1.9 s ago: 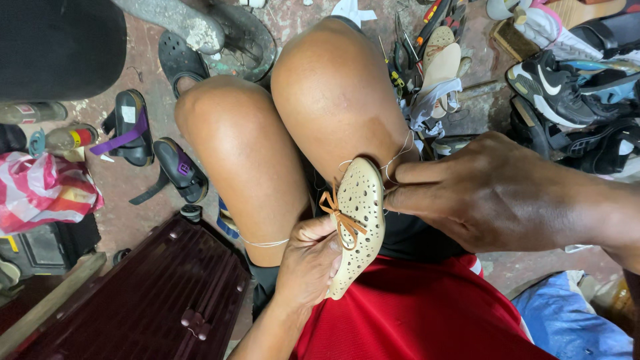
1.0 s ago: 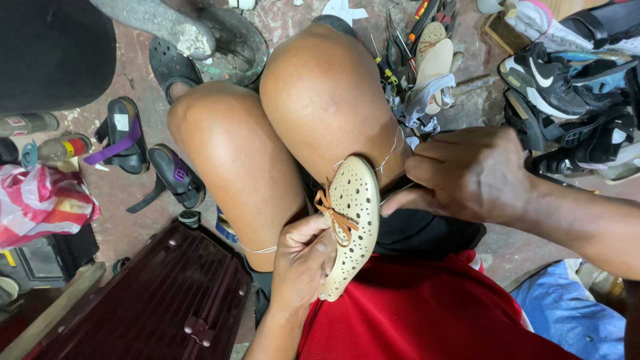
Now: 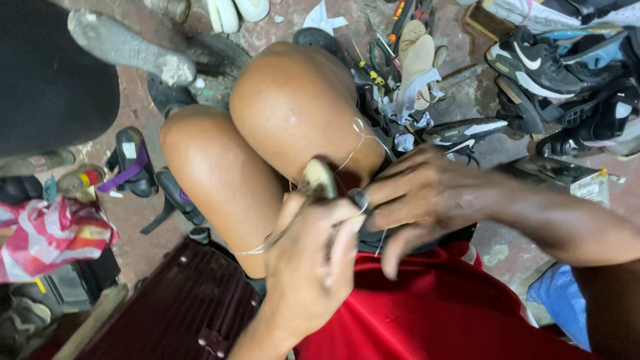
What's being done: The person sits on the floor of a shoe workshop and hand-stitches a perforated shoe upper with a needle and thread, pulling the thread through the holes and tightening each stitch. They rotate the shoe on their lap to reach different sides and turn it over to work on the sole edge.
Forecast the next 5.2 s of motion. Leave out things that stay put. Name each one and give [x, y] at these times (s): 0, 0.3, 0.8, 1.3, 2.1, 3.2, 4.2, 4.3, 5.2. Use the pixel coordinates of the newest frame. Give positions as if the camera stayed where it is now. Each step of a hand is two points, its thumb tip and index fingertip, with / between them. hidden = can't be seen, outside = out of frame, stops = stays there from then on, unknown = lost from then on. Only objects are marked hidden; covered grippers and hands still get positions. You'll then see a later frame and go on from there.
beige perforated shoe with orange bow: [319, 188] [302, 197] [312, 190] [304, 190] [321, 228] [321, 225] [313, 233] stops
stitching awl with wooden handle: [382, 202] [384, 206] hidden hidden [388, 194] [364, 193] [364, 211] [363, 209] [352, 197]
white stitching thread: [355, 148] [338, 215] [361, 230] [370, 188] [360, 209] [219, 184] [236, 202] [236, 201] [231, 203]
left hand: [351, 225]/[348, 210] [316, 240]/[307, 200] [373, 241]/[341, 172] [371, 243]/[332, 172] [281, 244]/[269, 219] [301, 243]/[270, 218] [287, 250]/[275, 267] [294, 253]/[283, 255] [301, 249]/[293, 257]
right hand: [395, 268]/[382, 219] [359, 238]/[353, 207] [371, 197]/[372, 194] [526, 42]/[531, 6] [383, 229]/[360, 152] [336, 230]/[326, 164] [345, 236]/[356, 215] [350, 221]/[360, 214] [332, 162]/[344, 176]

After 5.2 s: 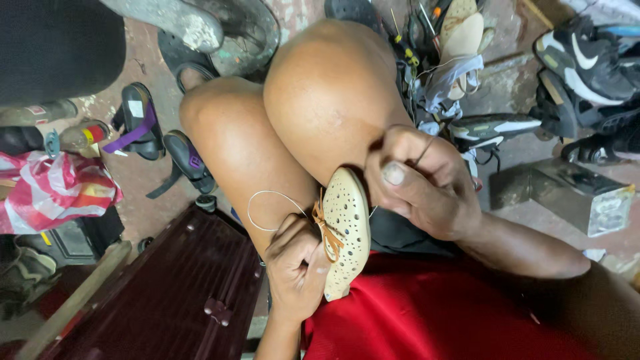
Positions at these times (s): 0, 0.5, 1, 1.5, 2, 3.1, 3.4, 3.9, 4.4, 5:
beige perforated shoe with orange bow: [345, 231] [357, 226] [325, 264] [331, 263] [331, 259] [361, 220] [361, 221] [376, 227] [372, 233] [374, 228]
stitching awl with wooden handle: [403, 204] [401, 198] [490, 149] [366, 243] [372, 232] [392, 201] [393, 201] [474, 190] [483, 189] [418, 211]
white stitching thread: [265, 194] [289, 209] [402, 137] [391, 195] [397, 170] [418, 149] [413, 147] [264, 233] [317, 254] [279, 250]
left hand: [332, 246]/[320, 252] [374, 265]/[364, 225] [297, 317]/[339, 251] [303, 311]/[337, 251] [321, 315]/[347, 249] [358, 272]/[367, 234] [366, 281]/[365, 240] [191, 269]/[173, 269] [310, 280]/[302, 269] [358, 242]/[373, 224]
right hand: [394, 169]/[402, 183] [373, 193]/[371, 192] [491, 115]/[473, 114] [398, 252]/[369, 245] [403, 241]/[373, 230] [413, 207]/[392, 196] [406, 200]/[404, 199] [446, 201]/[437, 194] [455, 203]/[432, 195] [446, 216]/[421, 208]

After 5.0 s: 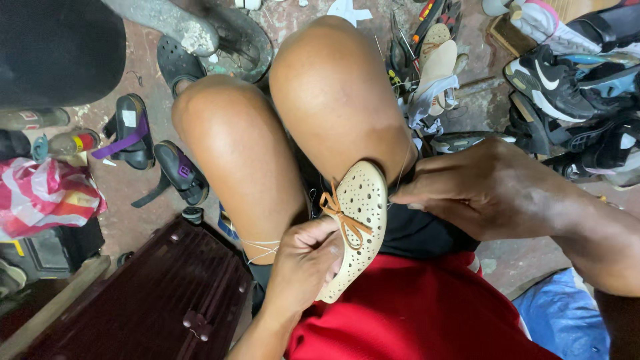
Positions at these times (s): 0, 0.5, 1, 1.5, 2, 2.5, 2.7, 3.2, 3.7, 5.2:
beige perforated shoe with orange bow: [357, 226] [355, 233] [353, 232] [351, 230] [348, 227] [357, 192] [354, 171] hidden hidden [332, 227]
stitching awl with wooden handle: [396, 202] hidden hidden hidden [449, 163] [465, 185] [468, 184] [468, 197] hidden [388, 193]
white stitching thread: [263, 247] [268, 249] [269, 250] [267, 249] [394, 186] [401, 193] [277, 251] [411, 218] [391, 199] [381, 199]
left hand: [341, 240]/[356, 222] [342, 239]/[358, 234] [347, 240]/[357, 229] [338, 239]/[351, 232] [311, 246]/[329, 222] [400, 240]/[385, 216] [414, 199]/[416, 181] [383, 233]/[397, 175] [401, 240]/[396, 141] [288, 251]/[265, 280]
right hand: [422, 207]/[398, 198] [433, 213]/[387, 205] [430, 221]/[377, 200] [395, 218]/[403, 198] [409, 177]/[450, 157] [425, 203]/[474, 179] [426, 207]/[460, 180] [434, 225]/[436, 220] [429, 153]/[428, 149] [354, 229]/[351, 161]

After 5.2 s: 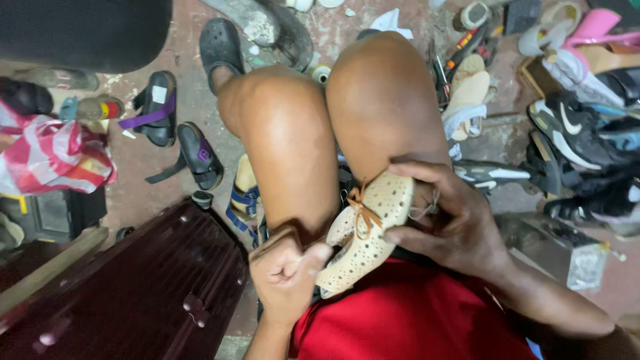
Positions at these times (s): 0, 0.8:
left hand: [316, 248]/[288, 273] [349, 231]/[334, 226]
right hand: [389, 237]/[398, 170] [403, 250]/[414, 162]

